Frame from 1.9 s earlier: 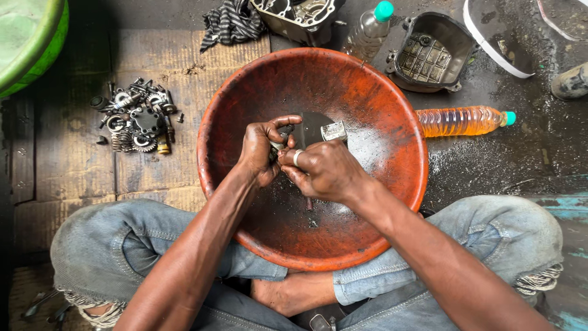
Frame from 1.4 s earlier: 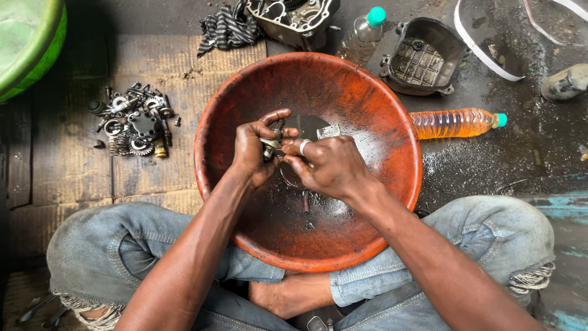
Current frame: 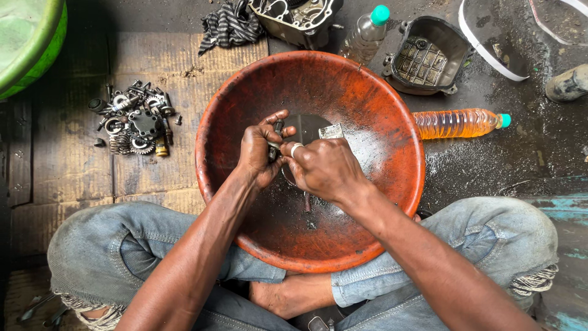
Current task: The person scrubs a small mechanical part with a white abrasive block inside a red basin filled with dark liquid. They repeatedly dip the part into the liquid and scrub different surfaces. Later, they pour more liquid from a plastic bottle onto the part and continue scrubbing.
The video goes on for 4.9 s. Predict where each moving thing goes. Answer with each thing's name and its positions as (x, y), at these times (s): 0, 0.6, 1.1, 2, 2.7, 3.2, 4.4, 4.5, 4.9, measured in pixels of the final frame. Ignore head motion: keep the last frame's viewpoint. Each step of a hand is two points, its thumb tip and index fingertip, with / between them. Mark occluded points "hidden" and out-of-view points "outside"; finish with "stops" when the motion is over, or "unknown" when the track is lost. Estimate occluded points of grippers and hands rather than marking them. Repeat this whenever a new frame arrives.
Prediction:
small metal shaft with flange: (275, 144) (267, 141) (260, 140) (260, 144) (265, 144) (259, 146) (271, 150) (271, 150) (276, 148)
white scrubbing block: (331, 132) (331, 132) (325, 138) hidden hidden (320, 120) stops
flat metal scraper blade: hidden (298, 149) (302, 194) (302, 194) (302, 194) (291, 186) (291, 174) stops
left hand: (274, 140)/(284, 116) (260, 128)/(279, 109) (255, 116)/(268, 112) (244, 106)/(256, 135) (244, 106)/(251, 122) (239, 111)/(250, 131) (249, 118)/(261, 136) stops
right hand: (291, 159)/(287, 152) (310, 157)/(309, 150) (323, 153)/(328, 142) (293, 150)/(271, 148) (324, 135)/(308, 135) (315, 190)/(303, 193) (304, 146)/(283, 150) (305, 147)/(284, 150) (307, 144)/(287, 145)

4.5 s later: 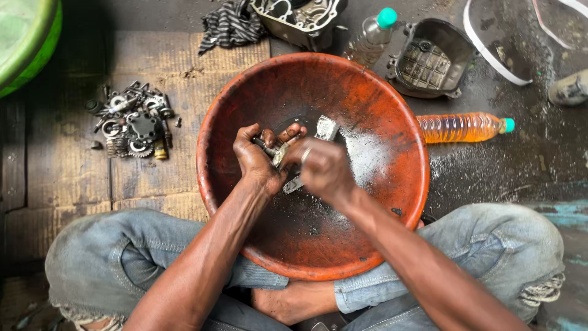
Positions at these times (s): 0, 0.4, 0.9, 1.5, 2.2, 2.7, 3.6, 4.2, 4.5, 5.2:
left hand: (255, 124)/(267, 141) (256, 120)/(270, 141) (254, 123)/(267, 141) (257, 123)/(267, 143) (248, 122)/(258, 129) (253, 124)/(262, 132) (255, 125)/(261, 134) (255, 124)/(262, 132) (252, 121)/(261, 132) (241, 115)/(261, 132)
right hand: (312, 153)/(291, 156) (314, 150)/(294, 152) (315, 151)/(294, 153) (318, 149)/(298, 151) (313, 152)/(294, 150) (308, 152)/(289, 153) (313, 155)/(291, 156) (308, 157)/(287, 161) (312, 158)/(290, 160) (291, 157)/(288, 153)

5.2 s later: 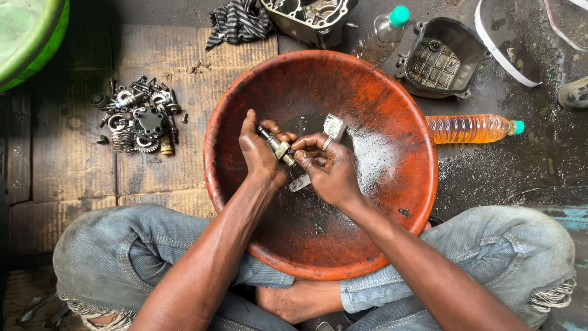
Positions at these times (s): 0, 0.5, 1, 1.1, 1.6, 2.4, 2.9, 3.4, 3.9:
left hand: (247, 112)/(267, 130) (256, 116)/(261, 133) (263, 116)/(264, 136) (261, 116)/(264, 135) (260, 101)/(262, 132) (253, 107)/(265, 137) (255, 117)/(265, 134) (256, 115)/(262, 134) (262, 117)/(265, 127)
right hand: (298, 156)/(295, 151) (290, 168)/(291, 162) (293, 176)/(291, 171) (300, 172)/(288, 172) (310, 144)/(307, 137) (289, 169)/(292, 156) (290, 166)/(289, 158) (292, 166)/(291, 157) (296, 163)/(296, 156)

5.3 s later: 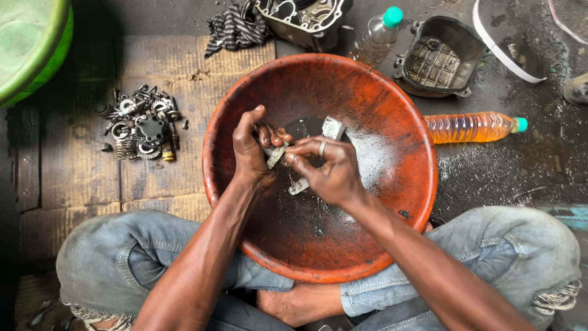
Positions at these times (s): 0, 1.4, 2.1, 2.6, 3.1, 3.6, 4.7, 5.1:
small metal shaft with flange: (276, 154) (277, 152) (277, 152) (280, 154) (277, 145) (285, 145) (283, 154) (289, 158)
left hand: (258, 108)/(259, 139) (260, 108)/(261, 135) (265, 110)/(265, 136) (269, 111)/(275, 132) (248, 98)/(264, 129) (283, 126)/(279, 124) (274, 143)/(267, 140) (276, 142)/(273, 143)
right hand: (288, 164)/(287, 157) (281, 174)/(282, 167) (282, 168)/(288, 145) (281, 185)/(293, 170) (293, 160)/(291, 144) (303, 142)/(299, 129) (298, 154)/(293, 150) (305, 147)/(300, 155)

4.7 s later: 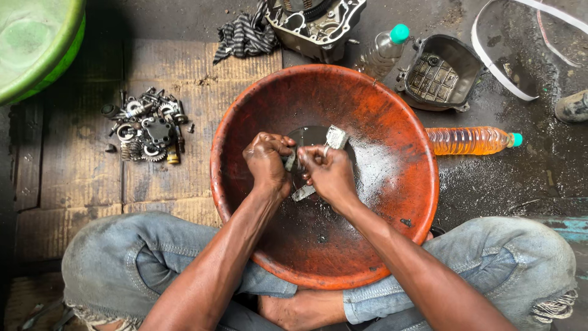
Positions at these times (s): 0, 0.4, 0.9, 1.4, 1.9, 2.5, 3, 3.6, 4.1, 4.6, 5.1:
white scrubbing block: (336, 138) (336, 138) (336, 138) (336, 138) (336, 138) (336, 138) (336, 138) (338, 141) (339, 143) (313, 149) (331, 160)
left hand: (282, 150)/(276, 146) (284, 149)/(282, 149) (271, 136)/(278, 144) (284, 146)/(283, 148) (284, 147)/(283, 148) (277, 146)/(276, 149) (276, 145)/(274, 146) (275, 143)/(269, 148) (270, 140)/(267, 139) (268, 131)/(270, 135) (263, 133)/(270, 147)
right hand: (304, 161)/(299, 157) (311, 154)/(305, 161) (306, 151)/(305, 163) (312, 150)/(310, 165) (308, 150)/(309, 162) (305, 154)/(306, 165) (302, 159)/(305, 165) (324, 140)/(327, 140) (332, 151)/(353, 140) (314, 151)/(316, 142) (323, 162)/(329, 152)

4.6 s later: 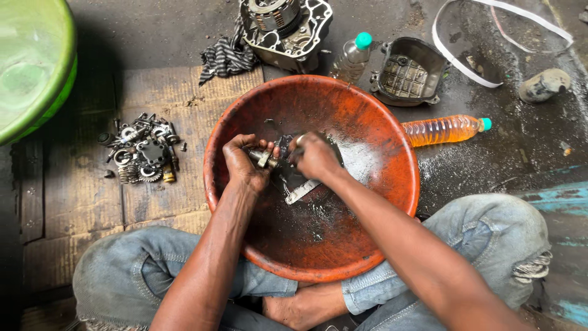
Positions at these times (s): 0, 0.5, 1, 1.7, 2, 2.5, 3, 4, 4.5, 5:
small metal shaft with flange: (263, 159) (266, 167) (279, 162) (280, 163) (279, 166) (270, 159) (270, 161) (263, 157) (266, 156) (270, 162)
white scrubbing block: (292, 150) (309, 157) (296, 163) (301, 149) (307, 142) (306, 139) (281, 162) (312, 151) (318, 140) (318, 140)
left hand: (248, 137)/(251, 141) (245, 140)/(252, 152) (255, 139)/(263, 155) (257, 130)/(264, 153) (261, 134)/(262, 154) (270, 145)/(272, 142) (275, 146)/(269, 136) (258, 142)/(267, 134) (264, 139)/(263, 139) (275, 141)/(276, 143)
right hand: (294, 152)/(296, 144) (303, 161)/(309, 152) (289, 160)/(294, 159) (288, 154)/(303, 148) (299, 151)/(315, 132) (308, 145)/(308, 130) (304, 163)/(281, 152) (326, 155)/(326, 147) (324, 178)/(314, 170) (281, 159)/(277, 153)

